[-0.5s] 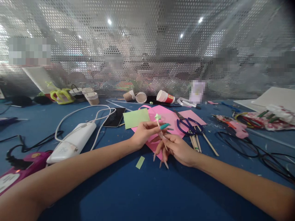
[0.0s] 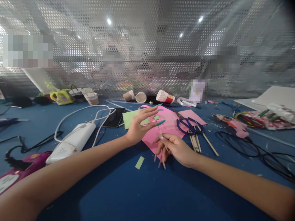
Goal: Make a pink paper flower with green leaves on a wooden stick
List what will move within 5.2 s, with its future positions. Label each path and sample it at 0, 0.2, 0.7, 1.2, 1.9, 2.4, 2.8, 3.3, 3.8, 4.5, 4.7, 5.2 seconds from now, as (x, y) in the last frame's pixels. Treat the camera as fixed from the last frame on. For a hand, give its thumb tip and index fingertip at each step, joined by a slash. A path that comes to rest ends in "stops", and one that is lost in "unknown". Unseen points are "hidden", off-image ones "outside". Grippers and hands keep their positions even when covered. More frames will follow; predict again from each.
wooden stick with green paper star: (160, 130) (160, 129) (160, 129) (178, 113) (173, 116) (163, 126) (166, 123) (170, 119) (167, 118) stops
green paper sheet: (130, 119) (130, 119) (130, 119) (130, 119) (130, 119) (130, 119) (130, 119) (130, 119) (137, 116) (129, 118) (129, 96) (136, 94)
left hand: (158, 123)/(160, 111) (158, 122)/(161, 112) (158, 122)/(160, 112) (155, 123)/(150, 126) (154, 118)/(151, 116) (159, 126)/(162, 111) (155, 121)/(151, 124) (152, 114)/(148, 121) (150, 121)/(145, 110) (132, 109)/(132, 105) (124, 93)/(121, 89) (131, 93)/(132, 91)
right hand: (158, 136)/(154, 143) (159, 136)/(154, 142) (159, 136)/(154, 142) (175, 119)/(168, 122) (174, 122)/(166, 126) (168, 131)/(165, 143) (169, 131)/(166, 140) (169, 125)/(168, 127) (169, 126)/(169, 130) (169, 127)/(167, 128) stops

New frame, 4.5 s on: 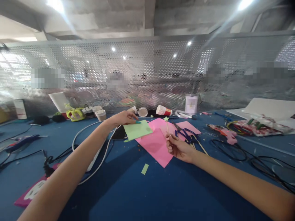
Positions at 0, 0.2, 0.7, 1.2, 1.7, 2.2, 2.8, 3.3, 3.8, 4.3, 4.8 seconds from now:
wooden stick with green paper star: (167, 128) (167, 129) (166, 129) (166, 128) (165, 129) (165, 128) (178, 128) (172, 133) (176, 138) (178, 135) (194, 124)
wooden stick with green paper star: hidden (140, 131) (140, 131) hidden hidden hidden (159, 127) (170, 140) stops
green paper sheet: (138, 130) (136, 114) (142, 113) (158, 127) stops
curled pink paper strip: (148, 120) (148, 120) (148, 120) (145, 122) (144, 104) (150, 115) (164, 114) (171, 118) (176, 122) (175, 121) (168, 120)
left hand: (138, 122)/(138, 119) (131, 110)/(129, 107) (137, 110)/(137, 108) (138, 129)/(139, 126) (138, 117)/(137, 116) (145, 121)/(143, 124) (153, 124)/(148, 125) (157, 128)/(154, 132) (163, 138)/(159, 143) (163, 138)/(157, 144) (157, 130)/(157, 133)
right hand: (168, 136)/(167, 138) (167, 136)/(166, 139) (167, 136)/(166, 139) (167, 136)/(166, 139) (167, 135)/(166, 139) (168, 135)/(166, 139) (175, 130)/(176, 139) (168, 134)/(170, 139) (168, 135)/(171, 142) (170, 134)/(170, 142) (190, 123)/(194, 124)

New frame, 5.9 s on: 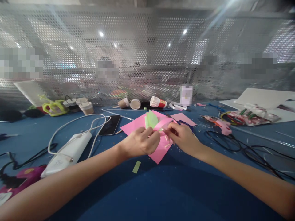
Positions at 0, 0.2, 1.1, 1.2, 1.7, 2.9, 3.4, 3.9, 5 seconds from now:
wooden stick with green paper star: hidden hidden (169, 141) (170, 139) (167, 139) (171, 136) (171, 140) (173, 145) (188, 128)
curled pink paper strip: (165, 122) (165, 120) (164, 117) (165, 116) (165, 114) (167, 110) (166, 119) (166, 117) (161, 106)
left hand: (156, 134)/(152, 140) (158, 135)/(153, 141) (157, 132)/(152, 140) (156, 131)/(151, 140) (155, 132)/(152, 138) (154, 133)/(152, 139) (158, 138)/(154, 141) (157, 137)/(155, 139) (151, 127)/(149, 132)
right hand: (164, 130)/(171, 136) (167, 127)/(172, 135) (170, 124)/(172, 131) (173, 120)/(175, 127) (167, 127)/(172, 134) (175, 117)/(176, 127) (166, 129)/(170, 136) (168, 126)/(174, 133) (190, 101)/(194, 111)

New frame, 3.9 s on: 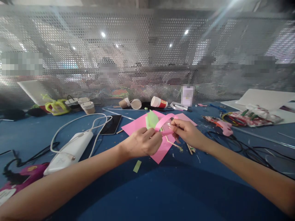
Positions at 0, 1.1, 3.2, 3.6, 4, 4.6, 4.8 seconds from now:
wooden stick with green paper star: (174, 144) (189, 128) (184, 126) stops
wooden stick with green paper star: (166, 137) (166, 137) (166, 137) (166, 137) (166, 137) (166, 137) (162, 129)
curled pink paper strip: (167, 117) (162, 106) (157, 121) (158, 121) (159, 120) (157, 112) (155, 109)
left hand: (158, 137)/(156, 138) (152, 127)/(150, 132) (151, 133)/(147, 136) (152, 134)/(149, 136) (152, 134)/(148, 136) (148, 124)/(145, 128) (144, 119)/(142, 126)
right hand: (169, 126)/(175, 133) (191, 101)/(195, 111) (189, 108)/(178, 105) (186, 127)/(191, 134) (187, 125)/(189, 130) (172, 126)/(172, 124) (165, 135)/(168, 139)

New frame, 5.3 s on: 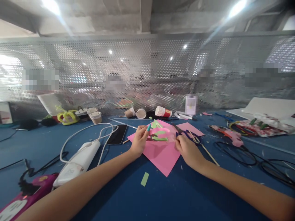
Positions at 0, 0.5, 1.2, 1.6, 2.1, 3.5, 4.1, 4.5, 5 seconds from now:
wooden stick with green paper star: (173, 138) (172, 128) (166, 139) (172, 139) (167, 145) stops
curled pink paper strip: (162, 130) (147, 115) (166, 133) (160, 132) (158, 138) (165, 137) (167, 131) (170, 131) (171, 133)
left hand: (150, 129)/(152, 132) (144, 126)/(144, 132) (162, 142)/(159, 145) (163, 141)/(162, 136) (163, 140)/(164, 140) (161, 139)/(163, 135) (161, 139)/(162, 136) stops
right hand: (176, 141)/(177, 146) (177, 136)/(178, 142) (174, 142)/(173, 140) (173, 141)/(172, 138) (170, 146)/(170, 151) (169, 149)/(170, 154) (169, 150)/(170, 154) (169, 152)/(172, 156) (169, 151)/(172, 157)

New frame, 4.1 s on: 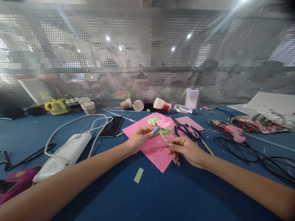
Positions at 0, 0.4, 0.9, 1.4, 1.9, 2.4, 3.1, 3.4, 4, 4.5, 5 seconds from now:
wooden stick with green paper star: (164, 138) (164, 138) (163, 138) (163, 137) (163, 137) (162, 137) (164, 131) (163, 130) (163, 130) (167, 125) (163, 129)
curled pink paper strip: (165, 124) (168, 124) (169, 127) (169, 128) (168, 129) (167, 129) (169, 129) (168, 129) (169, 129) (164, 125) (168, 84)
left hand: (158, 133)/(158, 130) (158, 133)/(158, 130) (159, 132)/(157, 130) (158, 131)/(147, 124) (157, 132)/(147, 126) (158, 134)/(150, 131) (158, 131)/(150, 127) (157, 129)/(150, 123) (157, 132)/(154, 123) (150, 126)/(154, 121) (154, 106)/(158, 83)
right hand: (166, 145)/(167, 150) (166, 147)/(169, 152) (166, 146)/(169, 152) (166, 147)/(168, 152) (167, 145)/(166, 149) (166, 144)/(164, 147) (168, 142)/(166, 145) (167, 143)/(167, 146) (168, 142)/(168, 145) (170, 137)/(166, 140) (168, 140)/(165, 144)

